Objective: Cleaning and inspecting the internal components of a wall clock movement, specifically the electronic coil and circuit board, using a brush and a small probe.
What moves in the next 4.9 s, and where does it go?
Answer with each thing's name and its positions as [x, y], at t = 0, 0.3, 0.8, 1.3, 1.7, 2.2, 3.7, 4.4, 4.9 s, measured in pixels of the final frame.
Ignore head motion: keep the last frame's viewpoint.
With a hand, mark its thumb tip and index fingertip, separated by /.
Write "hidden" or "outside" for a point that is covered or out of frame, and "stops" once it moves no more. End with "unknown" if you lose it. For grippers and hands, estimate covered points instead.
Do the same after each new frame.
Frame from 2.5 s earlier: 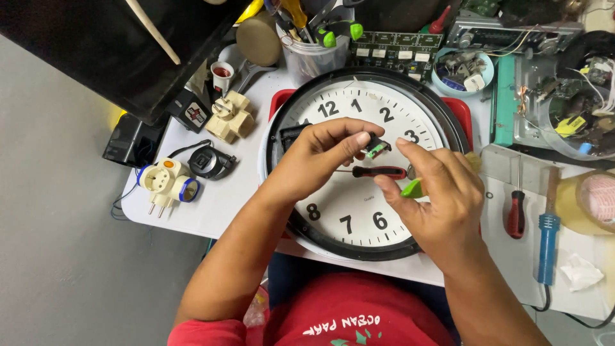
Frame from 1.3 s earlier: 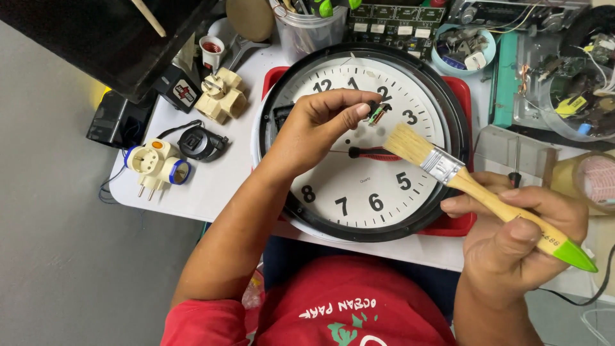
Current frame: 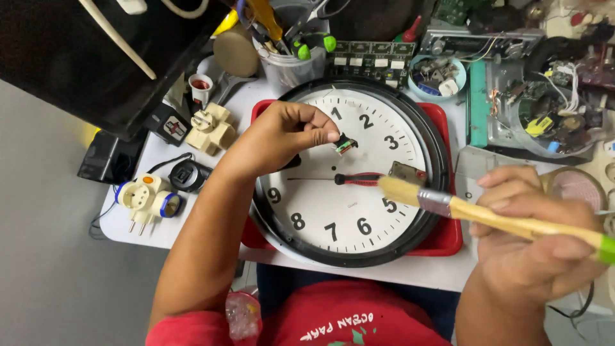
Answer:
small green circuit board with copper coil: [344, 144] [339, 141] [332, 134] [335, 124] [343, 129] [355, 136] [352, 154] [355, 158] [356, 157]
wooden paintbrush with green tip: [495, 219] [483, 152] [455, 139] [474, 150] [484, 196] [482, 214] [477, 194] [471, 193] [477, 196]
left hand: [338, 136]/[338, 138] [332, 131]/[334, 134] [324, 125]/[324, 125] [327, 118]/[325, 122] [334, 127]/[335, 127] [345, 130]/[346, 133] [337, 149]/[337, 148] [344, 152]/[344, 152] [342, 152]/[342, 152]
right hand: [568, 253]/[514, 209] [514, 136]/[489, 148] [507, 128]/[439, 137] [530, 154]/[459, 142] [472, 201]/[470, 180] [453, 214]/[456, 183] [456, 192]/[454, 173] [444, 192]/[443, 174] [457, 195]/[455, 174]

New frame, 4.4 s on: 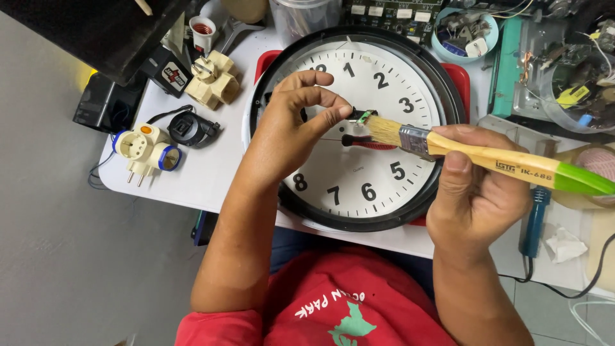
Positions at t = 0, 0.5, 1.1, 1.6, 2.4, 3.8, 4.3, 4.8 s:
wooden paintbrush with green tip: [488, 157] [494, 160] [488, 167] [490, 169] [491, 175] [495, 188] stops
right hand: [458, 154]/[458, 135] [472, 157]/[472, 135] [455, 162]/[459, 141] [459, 164]/[461, 143] [461, 171]/[464, 147] [468, 184]/[473, 162] [460, 182]/[468, 161] [462, 183]/[468, 163]

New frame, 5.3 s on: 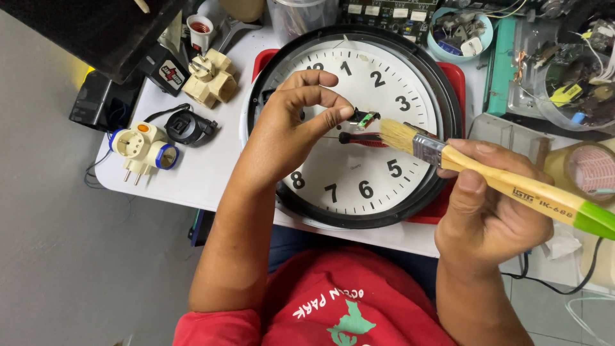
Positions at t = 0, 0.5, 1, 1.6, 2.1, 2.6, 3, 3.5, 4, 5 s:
small green circuit board with copper coil: [364, 118] [366, 118] [367, 118] [370, 119] [371, 119] [370, 118] [372, 121] [373, 122] [371, 117] [374, 110]
wooden paintbrush with green tip: [500, 179] [492, 180] [493, 179] [491, 175] [486, 179] [501, 183] [500, 183] [497, 179] [517, 169] [501, 178]
left hand: [351, 110]/[351, 110] [352, 111]/[351, 111] [352, 111]/[353, 111] [356, 112]/[355, 110] [356, 113]/[356, 110] [355, 112]/[354, 110] [359, 112]/[357, 113] [360, 115]/[359, 113] [358, 109]/[356, 110] [364, 99]/[361, 101]
right hand: [473, 171]/[478, 153] [465, 174]/[472, 154] [467, 173]/[472, 154] [462, 167]/[468, 149] [458, 172]/[461, 154] [471, 175]/[475, 157] [473, 176]/[478, 156] [467, 171]/[472, 154] [514, 171]/[511, 149] [483, 173]/[488, 152]

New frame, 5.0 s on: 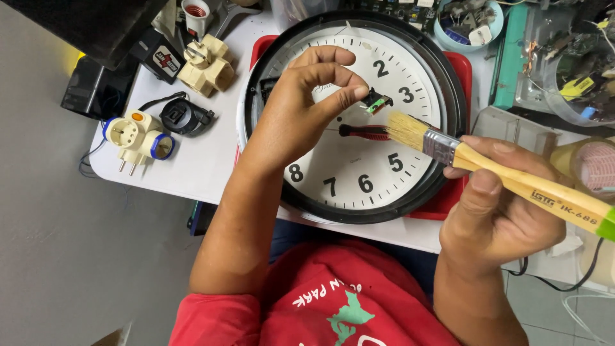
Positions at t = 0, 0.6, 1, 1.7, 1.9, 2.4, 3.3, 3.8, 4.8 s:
small green circuit board with copper coil: [377, 102] [379, 108] [380, 114] [383, 106] [385, 109] [385, 108] [382, 80] [386, 75] [394, 81]
wooden paintbrush with green tip: [507, 177] [520, 154] [506, 152] [510, 149] [529, 114] [518, 123] [513, 106] [508, 126] [506, 128]
left hand: [366, 90]/[363, 92] [369, 99]/[361, 96] [368, 102]/[358, 101] [370, 95]/[358, 107] [371, 98]/[361, 111] [369, 97]/[360, 107] [372, 70]/[374, 74] [374, 67]/[376, 72] [381, 69]/[383, 74]
right hand: [489, 171]/[495, 149] [520, 158]/[524, 136] [504, 155]/[515, 138] [495, 147]/[501, 132] [548, 123]/[551, 111] [522, 127]/[525, 116] [532, 111]/[544, 100] [501, 126]/[507, 112] [478, 122]/[486, 108]

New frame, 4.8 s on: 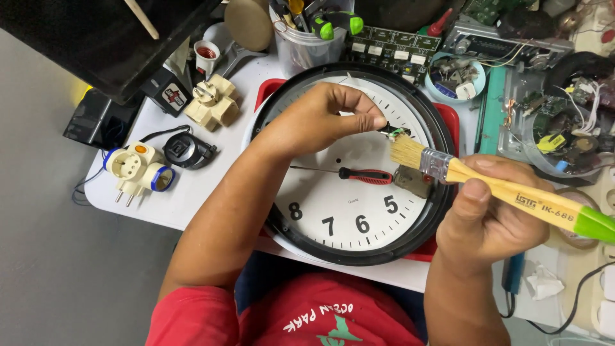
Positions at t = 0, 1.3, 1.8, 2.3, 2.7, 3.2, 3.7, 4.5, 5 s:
small green circuit board with copper coil: [395, 133] [376, 137] [385, 131] [385, 131] [384, 129] [384, 131] [373, 133] [402, 136] [397, 134]
wooden paintbrush with green tip: [500, 188] [507, 184] [500, 190] [499, 183] [512, 174] [508, 178] [526, 184] [445, 170] [447, 162]
left hand: [384, 122]/[385, 125] [378, 125]/[382, 126] [381, 121]/[382, 124] [380, 119]/[381, 123] [378, 118]/[379, 122] [380, 119]/[380, 125] [377, 122]/[382, 123] [396, 126]/[394, 130] [392, 124]/[390, 127]
right hand: [476, 183]/[480, 167] [537, 195]/[536, 173] [504, 191]/[503, 176] [480, 178]/[483, 165] [516, 176]/[518, 163] [503, 176]/[507, 162] [496, 172]/[492, 159] [407, 147]/[426, 150] [402, 147]/[412, 144]

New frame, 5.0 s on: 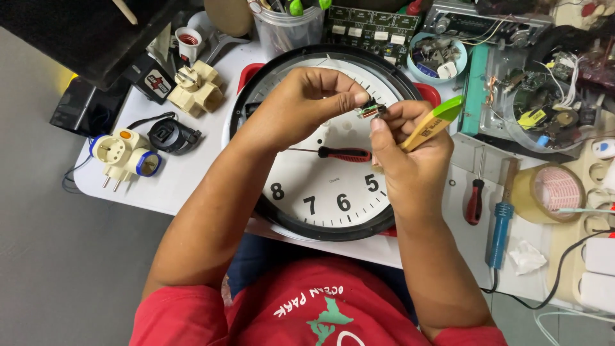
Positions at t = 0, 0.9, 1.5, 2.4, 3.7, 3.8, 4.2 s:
small green circuit board with copper coil: [371, 110] [371, 110] [371, 113] [367, 113] [324, 137] stops
wooden paintbrush with green tip: [420, 136] [420, 135] [419, 136] [420, 134] [363, 136] [362, 136] [361, 142]
left hand: [365, 99]/[365, 103] [371, 96]/[368, 97] [373, 102]/[369, 101] [365, 121]/[373, 124] [321, 149]/[331, 130] stops
right hand: [377, 122]/[386, 118] [380, 120]/[381, 120] [379, 122]/[381, 122] [376, 119]/[375, 115] [336, 133]/[337, 132] stops

